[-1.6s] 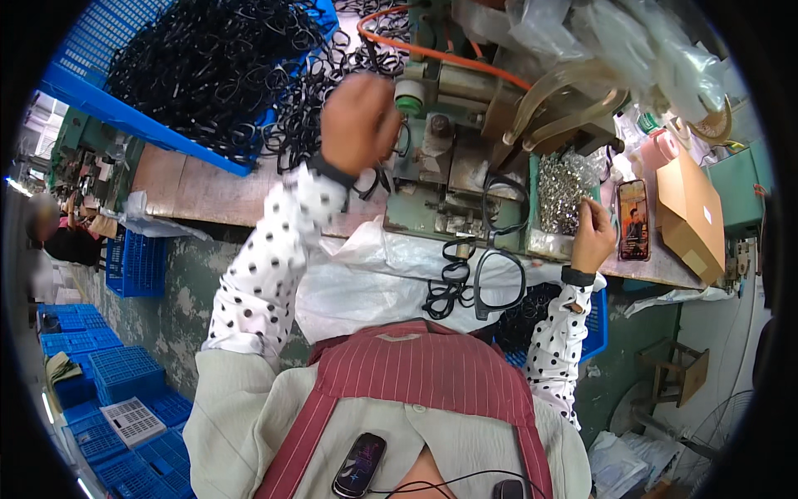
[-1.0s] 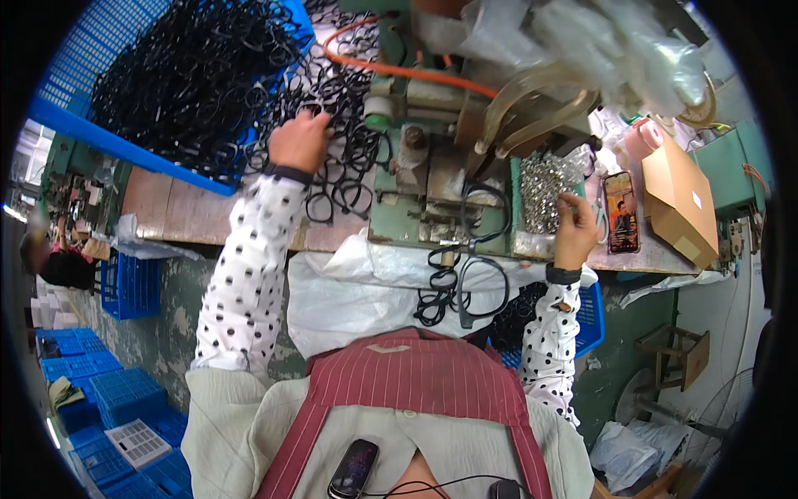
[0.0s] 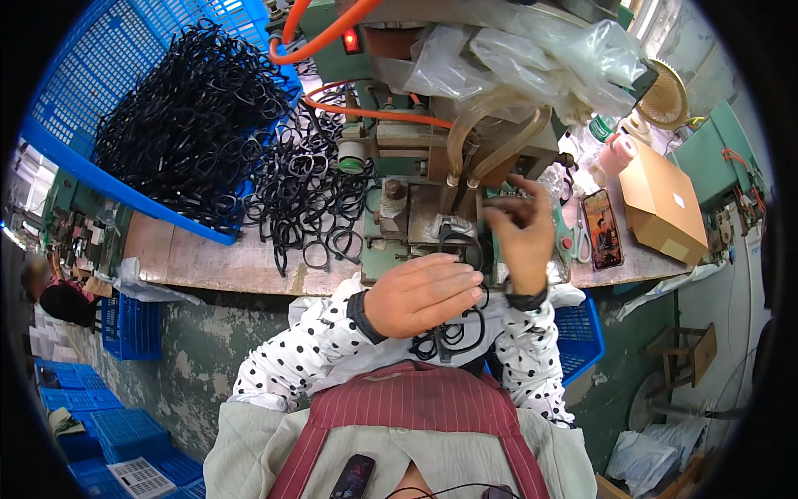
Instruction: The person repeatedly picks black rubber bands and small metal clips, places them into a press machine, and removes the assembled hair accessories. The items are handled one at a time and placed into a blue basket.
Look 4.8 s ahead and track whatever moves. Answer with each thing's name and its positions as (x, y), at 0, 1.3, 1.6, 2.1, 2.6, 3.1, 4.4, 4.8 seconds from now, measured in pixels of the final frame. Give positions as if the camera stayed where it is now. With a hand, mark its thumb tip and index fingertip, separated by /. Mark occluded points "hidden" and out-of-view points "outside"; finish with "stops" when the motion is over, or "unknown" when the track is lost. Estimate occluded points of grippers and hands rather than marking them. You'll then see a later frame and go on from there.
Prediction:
black eyeglass frame: hidden hidden hidden (379, 246) (352, 178) (459, 286) stops
black eyeglass frame: hidden hidden hidden hidden hidden hidden (336, 213) (439, 244)
left hand: (453, 302)/(476, 288) (332, 237)/(328, 238) (334, 234)/(320, 211) (378, 248)/(381, 226) (372, 196)/(377, 171) (446, 294)/(477, 281) (340, 215)/(331, 211) (437, 281)/(460, 266)
right hand: (489, 210)/(513, 180) (547, 235)/(546, 231) (516, 226)/(518, 219) (460, 226)/(475, 198) (448, 219)/(482, 181) (546, 217)/(557, 207) (539, 228)/(539, 223) (480, 226)/(482, 209)

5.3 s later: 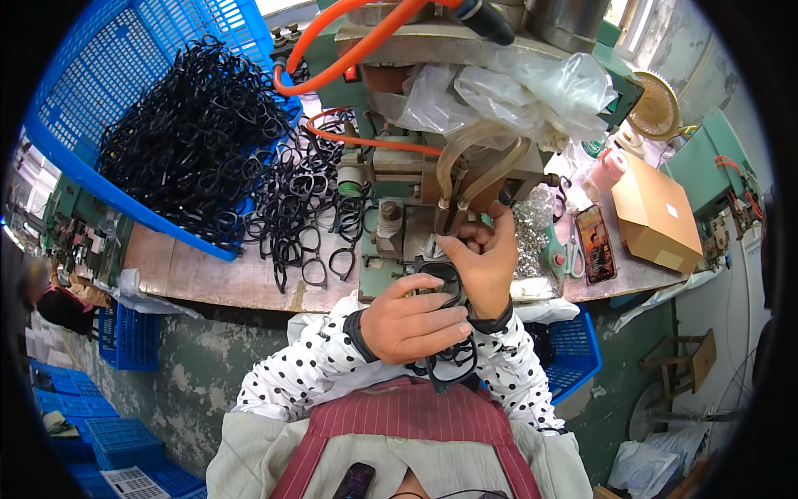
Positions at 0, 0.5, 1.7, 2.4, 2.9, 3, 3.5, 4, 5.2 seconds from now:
black eyeglass frame: (444, 322) (455, 306) (456, 302) hidden hidden hidden hidden hidden hidden
black eyeglass frame: hidden hidden (324, 213) (443, 318) (453, 303) (453, 304) (461, 299) (461, 299) hidden
left hand: (444, 333)/(466, 323) (449, 319)/(476, 303) (339, 221)/(331, 213) (456, 340)/(471, 317) (454, 318)/(478, 302) (454, 318)/(477, 302) (371, 234)/(377, 217) (315, 227)/(323, 219) (355, 202)/(352, 190)
right hand: (445, 236)/(471, 207) (526, 261)/(535, 253) (516, 251)/(516, 243) (445, 235)/(478, 200) (533, 248)/(544, 236) (525, 258)/(535, 250) (537, 247)/(537, 246) (531, 252)/(532, 246) (443, 230)/(471, 213)

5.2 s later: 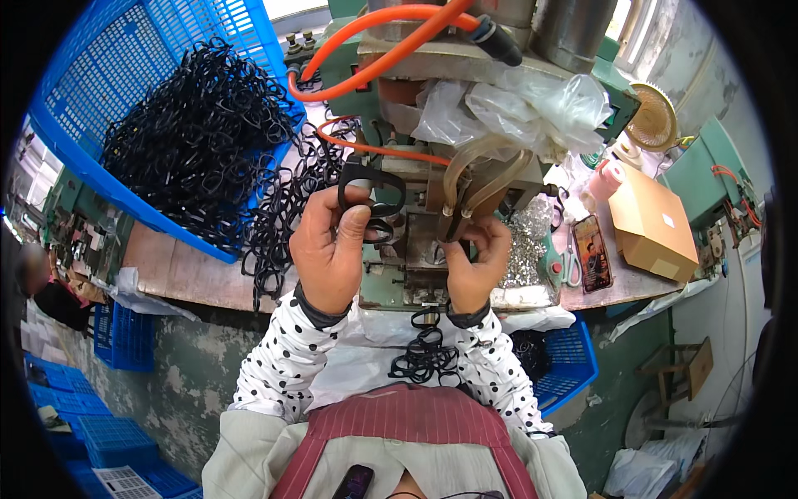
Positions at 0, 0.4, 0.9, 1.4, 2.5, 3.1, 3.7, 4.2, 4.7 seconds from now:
black eyeglass frame: (370, 203) (373, 202) (453, 304) (460, 302) (452, 305) hidden hidden hidden hidden
black eyeglass frame: hidden hidden hidden hidden hidden (421, 321) (461, 310) (465, 301) (465, 301)
left hand: (362, 208)/(359, 197) (364, 207)/(363, 193) (449, 320)/(471, 304) (445, 318)/(464, 302) (291, 216)/(291, 209) (427, 315)/(438, 294) (445, 320)/(471, 307) (303, 250)/(294, 231) (297, 244)/(296, 234)
right hand: (444, 237)/(471, 221) (441, 245)/(473, 219) (531, 242)/(541, 232) (535, 249)/(536, 249) (496, 255)/(496, 243) (448, 244)/(480, 211) (521, 259)/(527, 255) (535, 261)/(537, 260) (531, 256)/(533, 250)

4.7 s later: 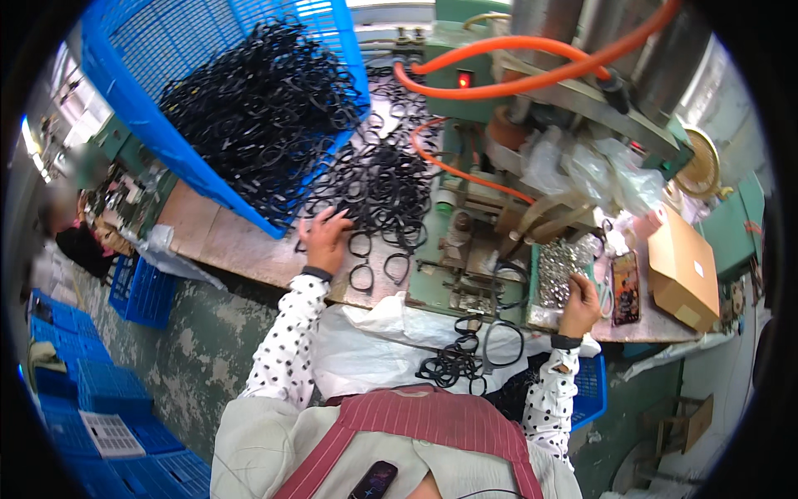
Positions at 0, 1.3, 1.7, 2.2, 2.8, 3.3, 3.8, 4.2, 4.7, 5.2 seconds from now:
black eyeglass frame: hidden (445, 207) (446, 196) (503, 315) (501, 316) (501, 316) (501, 316) hidden hidden hidden
black eyeglass frame: hidden hidden hidden hidden hidden hidden (456, 279) (496, 325) (502, 317) (501, 313)
left hand: (347, 232)/(347, 222) (436, 208)/(442, 196) (434, 202)/(442, 191) (487, 324)/(519, 316) (463, 308)/(473, 286) (348, 211)/(338, 208) (456, 287)/(473, 279) (494, 341)/(513, 331) (484, 331)/(521, 323) (484, 333)/(502, 317)
right hand: (571, 281)/(573, 275) (510, 260)/(525, 244) (503, 254)/(529, 243) (577, 271)/(586, 265) (573, 279)/(575, 277) (576, 278)/(576, 275) (528, 273)/(535, 257) (506, 255)/(535, 233) (571, 278)/(583, 269) (570, 279)/(571, 277)

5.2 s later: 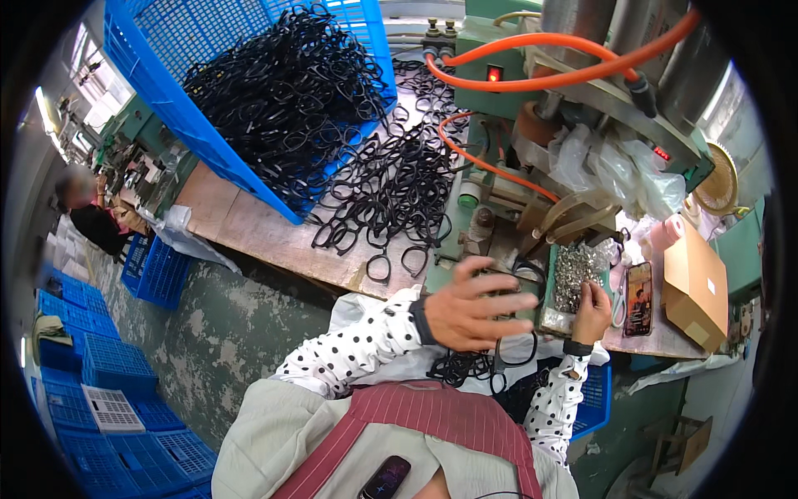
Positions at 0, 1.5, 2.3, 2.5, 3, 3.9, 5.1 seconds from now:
black eyeglass frame: hidden (432, 245) (519, 317) (517, 312) (517, 312) (517, 312) hidden
black eyeglass frame: hidden hidden hidden hidden (405, 257) (444, 264) (511, 314)
left hand: (498, 331)/(518, 317) (427, 238)/(439, 222) (506, 332)/(535, 318) (482, 319)/(493, 299) (399, 238)/(405, 252) (463, 267)/(467, 249) (415, 227)/(414, 215)
right hand: (585, 286)/(587, 284) (522, 255)/(551, 238) (580, 285)/(584, 282) (583, 286)/(586, 284) (582, 287)/(585, 281) (524, 258)/(552, 239) (587, 287)/(589, 283)

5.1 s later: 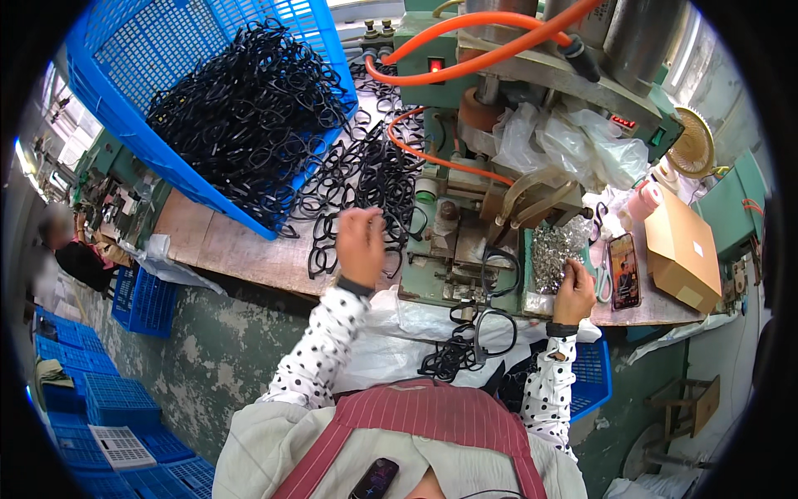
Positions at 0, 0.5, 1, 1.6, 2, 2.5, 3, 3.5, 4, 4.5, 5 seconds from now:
black eyeglass frame: hidden hidden (425, 254) (424, 200) (493, 303) (497, 305) (492, 301) (492, 301) (492, 301) hidden hidden
black eyeglass frame: hidden hidden hidden hidden hidden hidden hidden (350, 218) (436, 272) (418, 188) (494, 302)
left hand: (384, 229)/(382, 217) (353, 209)/(353, 201) (421, 240)/(420, 229) (432, 211)/(436, 196) (481, 314)/(513, 304) (481, 314)/(508, 301) (365, 240)/(351, 244) (363, 221)/(357, 219) (438, 275)/(443, 258) (423, 202)/(426, 182) (482, 311)/(511, 302)
right hand: (569, 266)/(570, 262) (575, 267)/(577, 264) (548, 249)/(549, 243) (493, 240)/(519, 229) (572, 253)/(582, 247) (566, 265)/(569, 263) (572, 268)/(575, 264) (551, 256)/(555, 248) (495, 243)/(522, 218) (492, 241)/(526, 213) (576, 257)/(589, 250)

